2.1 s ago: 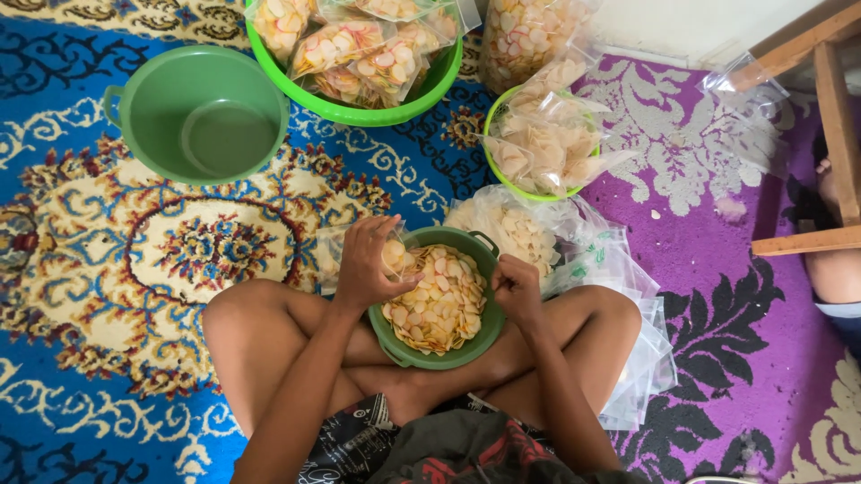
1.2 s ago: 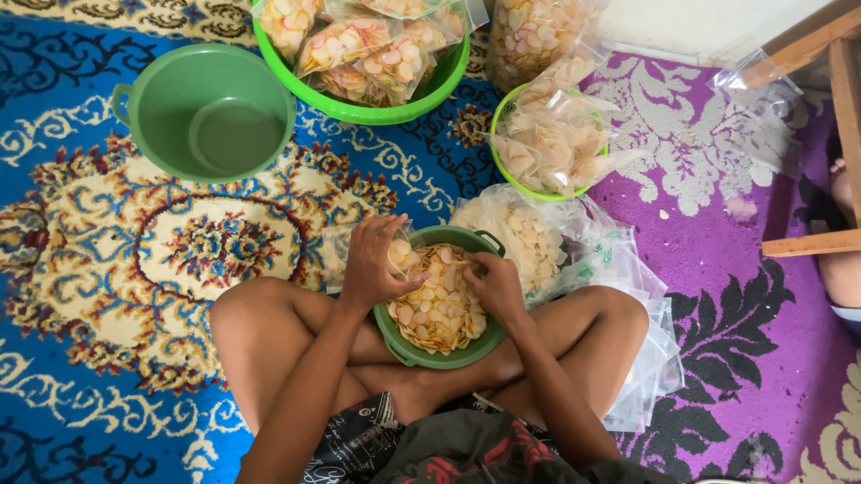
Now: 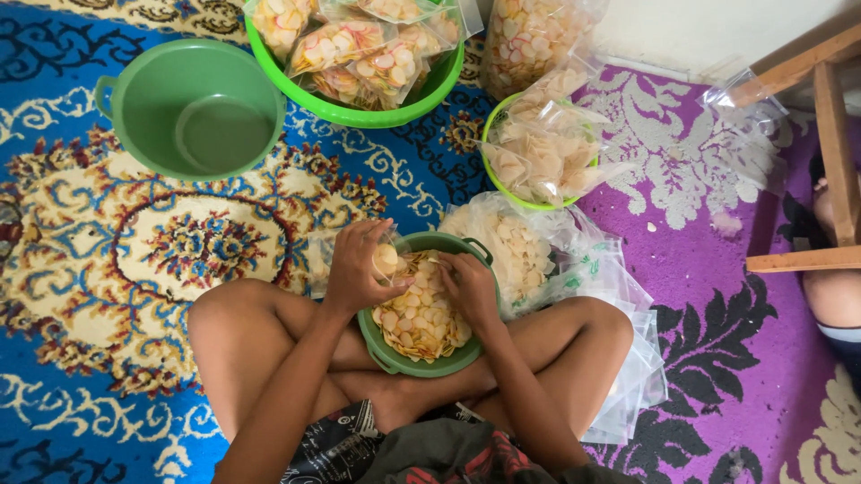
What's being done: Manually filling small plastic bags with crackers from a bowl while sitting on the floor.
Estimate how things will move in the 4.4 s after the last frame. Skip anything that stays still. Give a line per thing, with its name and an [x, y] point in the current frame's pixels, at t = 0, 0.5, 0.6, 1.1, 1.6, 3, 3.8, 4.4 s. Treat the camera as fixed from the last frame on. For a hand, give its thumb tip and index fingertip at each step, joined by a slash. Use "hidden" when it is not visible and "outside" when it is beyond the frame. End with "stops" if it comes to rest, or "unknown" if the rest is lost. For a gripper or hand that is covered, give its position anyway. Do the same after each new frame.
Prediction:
left hand: [418, 286]/[393, 220] [418, 287]/[394, 224] [416, 286]/[393, 223] [418, 286]/[398, 225] [420, 285]/[395, 223] [424, 285]/[402, 223] [409, 272]/[374, 212] [410, 271]/[377, 211]
right hand: [441, 267]/[440, 258] [430, 263]/[428, 253] [443, 262]/[444, 248] [421, 273]/[422, 256] [424, 284]/[430, 276] [412, 271]/[418, 251] [442, 278]/[444, 273] [436, 288]/[441, 281]

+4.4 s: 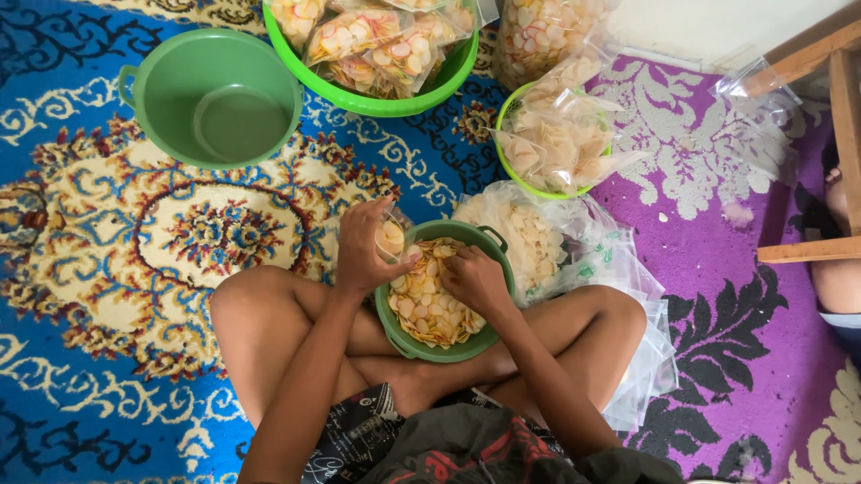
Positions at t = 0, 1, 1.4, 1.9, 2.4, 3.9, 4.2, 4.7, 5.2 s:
small clear plastic zip bag: [382, 239] [388, 244] [388, 244] [382, 241] [384, 243] [387, 295] [352, 304] [308, 268] [384, 243]
left hand: [423, 256]/[391, 197] [425, 263]/[400, 201] [424, 261]/[403, 201] [425, 267]/[393, 201] [425, 266]/[396, 203] [378, 350]/[379, 245] [276, 362]/[319, 235] [286, 286]/[279, 202] [413, 256]/[389, 207]
right hand: [447, 275]/[451, 268] [418, 238]/[417, 232] [415, 246]/[408, 227] [443, 270]/[442, 253] [436, 286]/[441, 280] [392, 350]/[397, 250] [437, 325]/[445, 224] [458, 303]/[458, 282] [444, 312]/[448, 301]

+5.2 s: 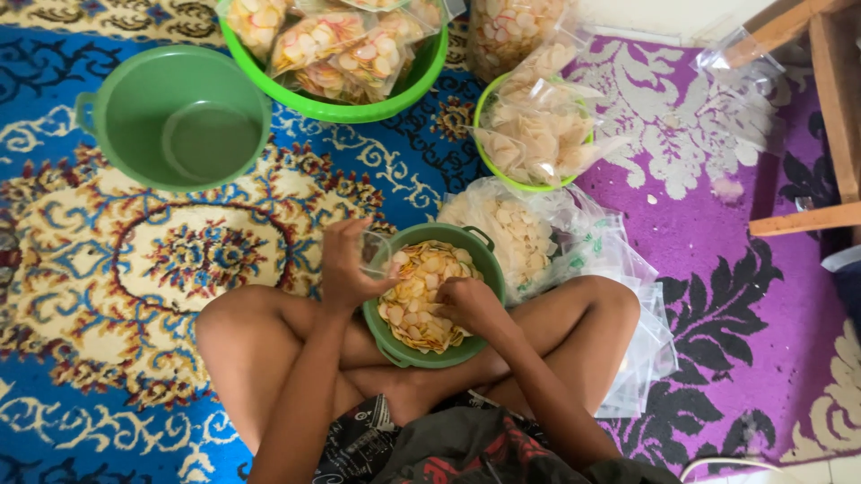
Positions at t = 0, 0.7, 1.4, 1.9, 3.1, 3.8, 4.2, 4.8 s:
left hand: [399, 265]/[371, 217] [425, 278]/[391, 223] [424, 275]/[387, 218] [402, 264]/[370, 213] [413, 270]/[378, 217] [413, 272]/[377, 217] [414, 278]/[380, 219] [417, 278]/[386, 219]
right hand: [440, 316]/[443, 304] [442, 268]/[442, 255] [393, 260]/[395, 242] [428, 313]/[435, 286] [439, 252]/[440, 245] [422, 257]/[423, 247] [427, 305]/[423, 286] [432, 290]/[430, 268]

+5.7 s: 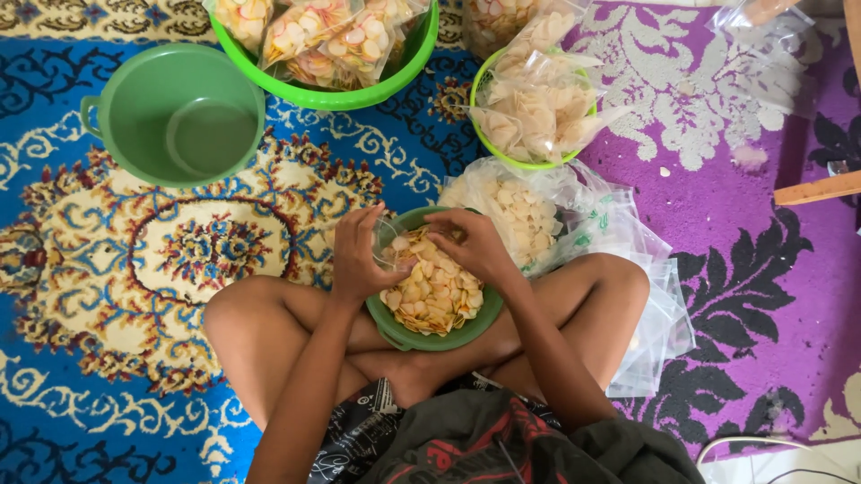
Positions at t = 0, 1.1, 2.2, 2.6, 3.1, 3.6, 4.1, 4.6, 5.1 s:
small clear plastic zip bag: [378, 246] [379, 246] [369, 242] [360, 244] [371, 242] [363, 254] stops
left hand: [419, 258]/[382, 202] [420, 262]/[383, 207] [423, 259]/[395, 203] [416, 261]/[392, 204] [401, 245]/[372, 200] [419, 257]/[391, 216] stops
right hand: [428, 240]/[427, 221] [460, 261]/[461, 255] [797, 460]/outside [444, 251]/[439, 242] [423, 258]/[423, 251] [431, 249]/[434, 247] [430, 249]/[430, 238] [429, 259]/[432, 250] [440, 245]/[439, 241]

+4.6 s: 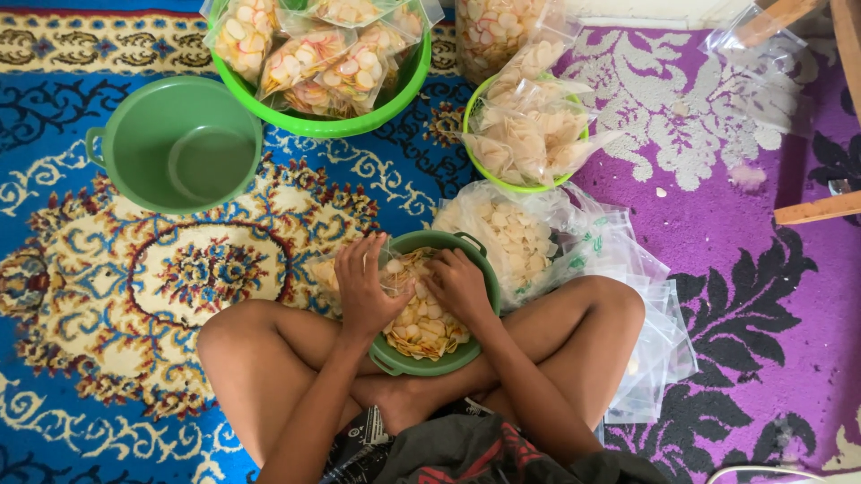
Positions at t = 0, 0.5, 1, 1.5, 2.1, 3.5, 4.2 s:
right hand: [425, 278]/[428, 269] [435, 265]/[435, 261] [417, 275]/[410, 267] [417, 287]/[431, 265] [425, 283]/[430, 267] [417, 273]/[416, 251] [419, 288]/[428, 265]

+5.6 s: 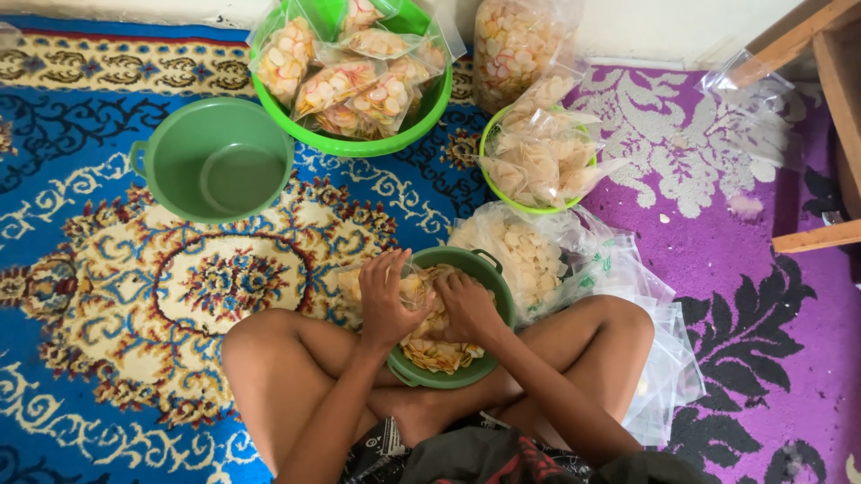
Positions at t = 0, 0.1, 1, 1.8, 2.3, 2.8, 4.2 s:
handful of round crackers: hidden hidden [436, 318] [447, 293] stops
right hand: [429, 335]/[439, 284] [434, 335]/[442, 289] [434, 340]/[428, 306] [451, 287]/[435, 278] [450, 270]/[434, 272] [453, 269]/[436, 265] [458, 286]/[433, 266]

